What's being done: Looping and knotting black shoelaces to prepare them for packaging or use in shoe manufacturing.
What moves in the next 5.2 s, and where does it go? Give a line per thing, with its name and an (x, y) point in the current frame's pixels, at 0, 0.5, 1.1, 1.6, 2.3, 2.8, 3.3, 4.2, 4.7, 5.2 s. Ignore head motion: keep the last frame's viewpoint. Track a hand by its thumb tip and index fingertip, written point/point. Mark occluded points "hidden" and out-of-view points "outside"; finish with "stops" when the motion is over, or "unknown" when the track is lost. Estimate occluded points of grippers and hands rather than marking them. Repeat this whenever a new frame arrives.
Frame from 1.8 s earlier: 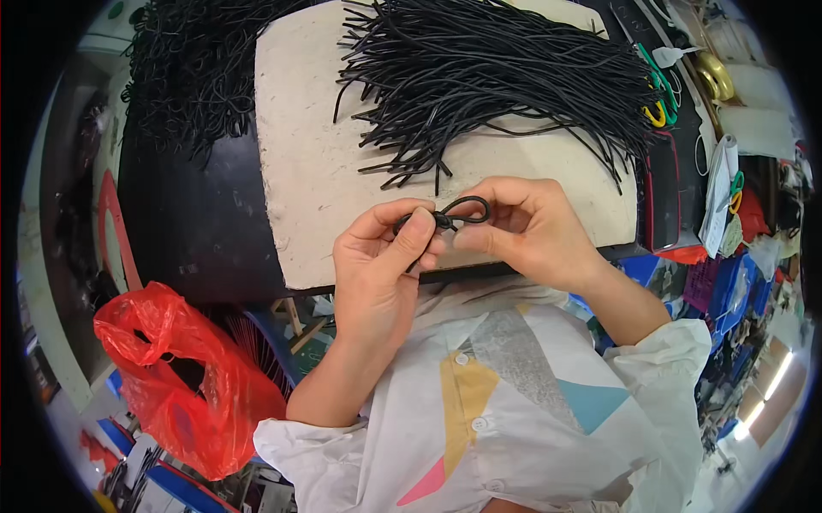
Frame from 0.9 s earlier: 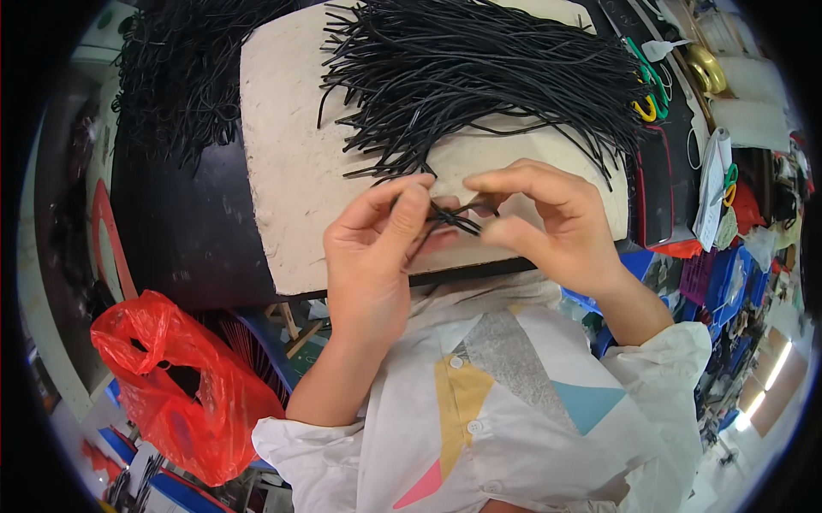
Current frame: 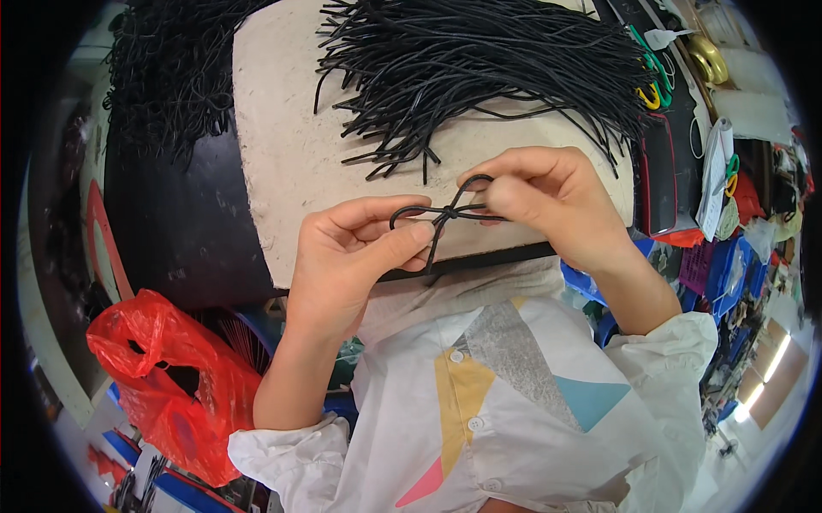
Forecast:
black shoelace: (448, 212) (458, 227) (463, 219) (454, 227) (225, 120) stops
black shoelace: hidden hidden hidden hidden hidden (421, 127) (428, 149) (451, 157) (422, 207) (415, 189)
left hand: (419, 231)/(422, 200) (437, 258)/(439, 209) (405, 228)/(417, 190) (444, 220)/(455, 220) (288, 118)/(281, 96) (370, 138)/(370, 109) (383, 146)/(374, 121) (398, 178)/(397, 151) (439, 215)/(442, 198) (381, 191)/(390, 168)
right hand: (489, 184)/(470, 187) (478, 193)/(466, 195) (487, 203)/(478, 192) (472, 207)/(460, 201) (467, 75)/(470, 68) (489, 137)/(477, 112) (445, 170)/(435, 138) (489, 217)/(488, 210) (468, 162)/(469, 119) (460, 150)/(456, 133)

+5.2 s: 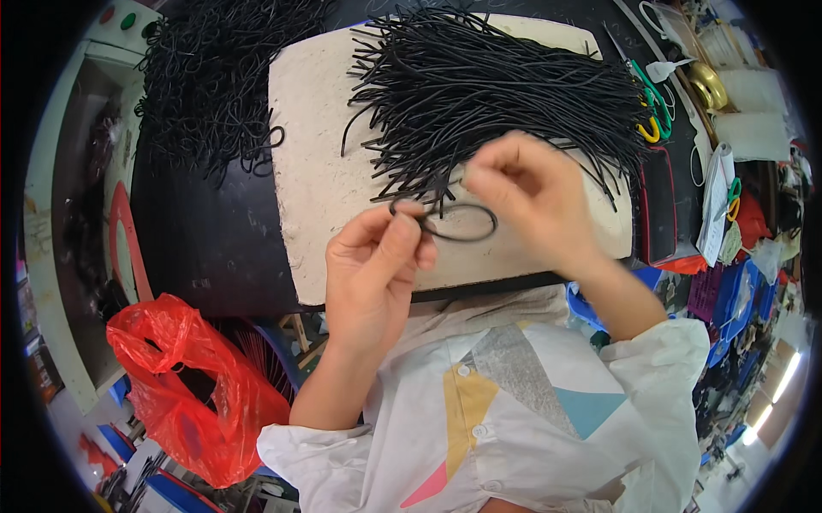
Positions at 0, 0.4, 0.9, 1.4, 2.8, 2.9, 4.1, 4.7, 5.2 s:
black shoelace: (433, 223) (462, 228) (465, 242) (456, 221) (462, 244) (462, 244) (445, 233) (437, 235) (432, 225)
left hand: (404, 224)/(412, 204) (452, 241)/(456, 232) (453, 250)/(449, 229) (438, 235)/(436, 224) (444, 239)/(448, 224) (444, 239)/(448, 224) (428, 232)/(434, 219) (410, 221)/(417, 219) (402, 211)/(405, 207)
right hand: (472, 190)/(469, 175) (472, 223)/(473, 204) (475, 233)/(459, 221) (485, 232)/(476, 221) (495, 238)/(479, 221) (495, 238)/(479, 221) (471, 244)/(468, 232) (470, 251)/(470, 242) (481, 232)/(468, 207)

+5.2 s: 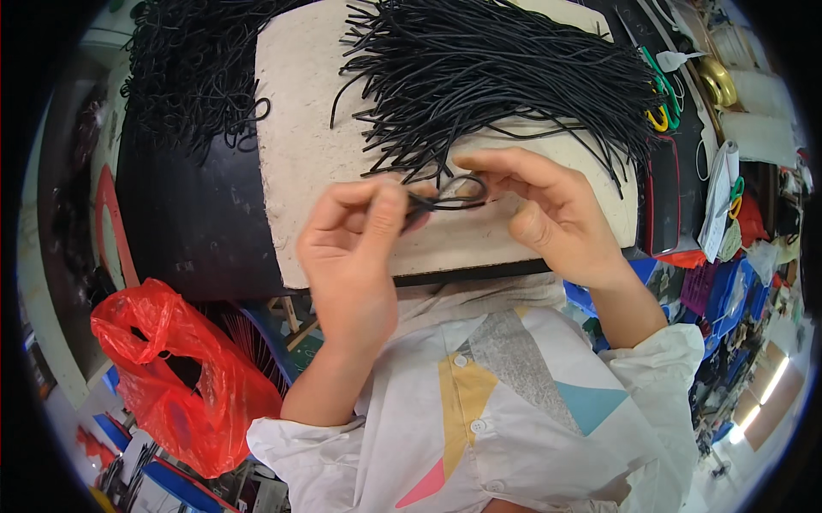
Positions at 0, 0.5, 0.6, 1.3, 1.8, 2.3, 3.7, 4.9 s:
black shoelace: (426, 204) (473, 261) (472, 256) (460, 216) (449, 217) (446, 222) hidden hidden
black shoelace: hidden hidden hidden hidden hidden hidden (430, 165) (466, 243)
left hand: (393, 188)/(397, 184) (466, 260)/(463, 259) (461, 258)/(464, 248) (435, 231)/(438, 204) (413, 219)/(415, 192) (427, 230)/(420, 204) (399, 170)/(394, 147) (453, 245)/(453, 232)
right hand: (482, 213)/(467, 185) (474, 240)/(479, 255) (478, 226)/(473, 246) (474, 196)/(461, 203) (483, 192)/(471, 194) (455, 235)/(449, 220) (447, 182)/(441, 160) (469, 170)/(454, 119)

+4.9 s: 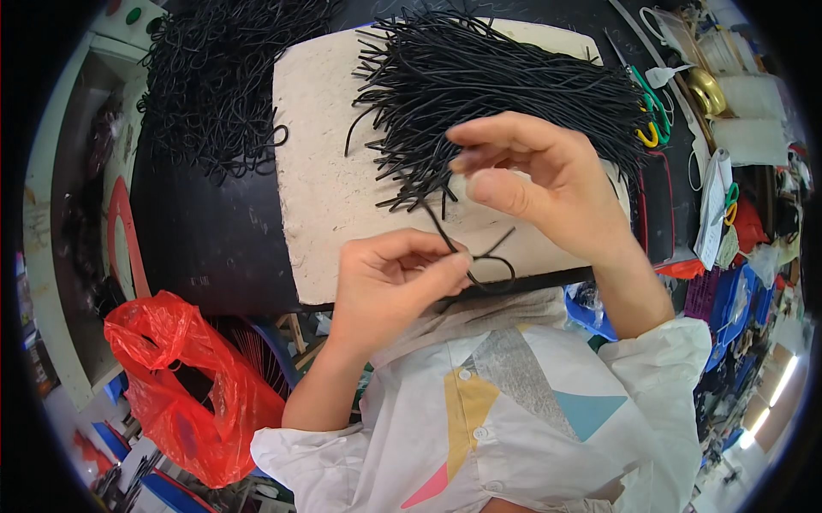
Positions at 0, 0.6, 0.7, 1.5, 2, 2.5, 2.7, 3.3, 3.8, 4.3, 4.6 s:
black shoelace: (470, 259) (444, 204) (446, 225) (461, 258) (445, 220) (452, 233) (456, 249) (455, 254) (449, 254) (444, 243) (440, 243)
left hand: (459, 261)/(459, 250) (420, 220)/(421, 208) (434, 236)/(435, 223) (440, 261)/(440, 244) (420, 234)/(420, 229) (434, 250)/(435, 234) (427, 240)/(434, 228) (442, 249)/(447, 236) (434, 252)/(437, 238) (427, 244)/(434, 230) (421, 246)/(430, 232)
right hand: (472, 194)/(459, 150) (472, 257)/(463, 249) (465, 256)/(461, 226) (471, 250)/(458, 241) (478, 231)/(471, 219) (477, 214)/(465, 206) (477, 229)/(463, 204) (476, 243)/(461, 216) (480, 235)/(471, 223) (462, 253)/(463, 234) (467, 249)/(466, 233)

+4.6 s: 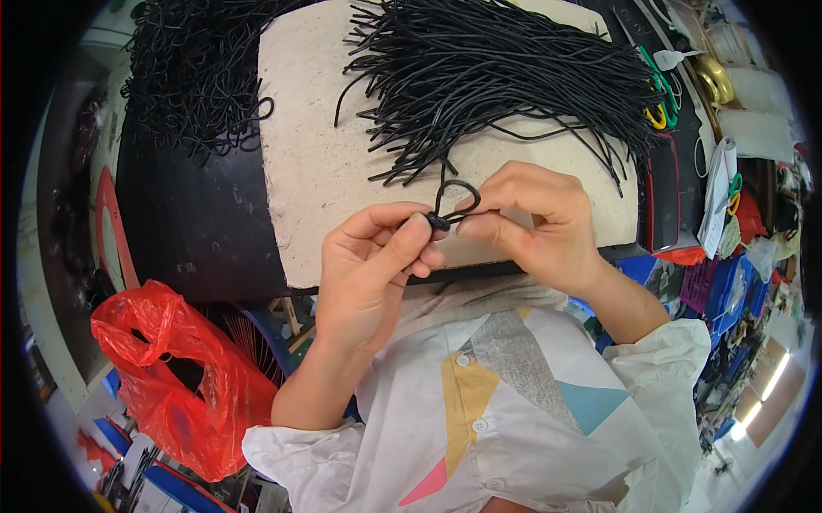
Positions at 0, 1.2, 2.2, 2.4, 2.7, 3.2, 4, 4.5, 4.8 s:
black shoelace: (439, 221) (456, 224) (456, 224) (456, 222) (458, 218) (461, 212) hidden hidden hidden
left hand: (418, 224)/(428, 209) (428, 232)/(418, 191) (433, 236)/(437, 208) (430, 235)/(433, 208) (423, 225)/(423, 201) (423, 226)/(424, 197) (350, 144)/(343, 122) (405, 189)/(414, 142) (387, 172)/(385, 153)
right hand: (469, 228)/(468, 210) (478, 194)/(466, 198) (465, 233)/(459, 219) (457, 235)/(456, 223) (453, 221)/(453, 209) (485, 178)/(461, 194) (506, 92)/(503, 91) (461, 168)/(474, 147) (480, 168)/(481, 151)

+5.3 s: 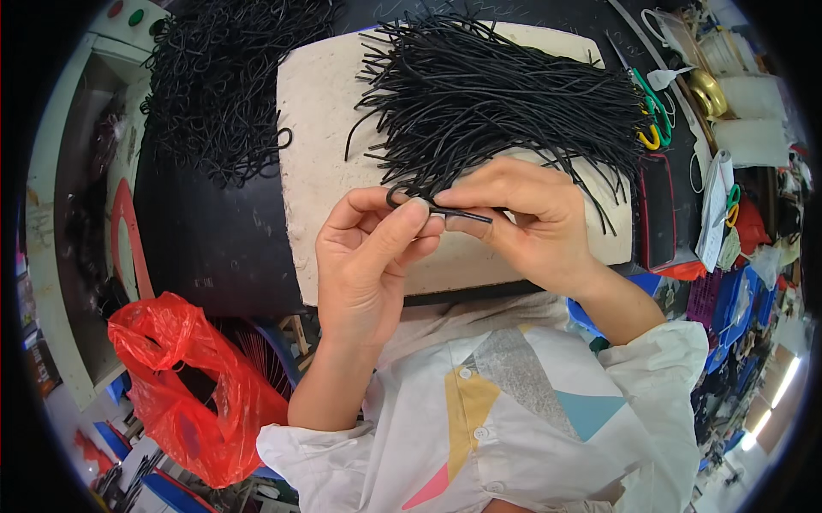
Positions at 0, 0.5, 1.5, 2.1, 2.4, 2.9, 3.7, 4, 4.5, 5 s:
black shoelace: (435, 209) (451, 211) (477, 278) (460, 238) (458, 246) (449, 238) (450, 250) (445, 252) (440, 249) (441, 239)
left hand: (406, 211)/(397, 186) (422, 229)/(419, 203) (473, 285)/(475, 271) (443, 249)/(450, 234) (450, 258)/(449, 237) (441, 265)/(426, 243) (427, 258)/(433, 245) (429, 242)/(435, 232) (429, 250)/(427, 236) (423, 242)/(423, 228)
right hand: (460, 213)/(447, 201) (481, 209)/(483, 208) (444, 197)/(425, 179) (467, 250)/(462, 223) (471, 234)/(461, 224) (482, 235)/(471, 226) (475, 221)/(466, 204) (469, 240)/(460, 221) (468, 232)/(461, 221) (460, 249)/(462, 238)

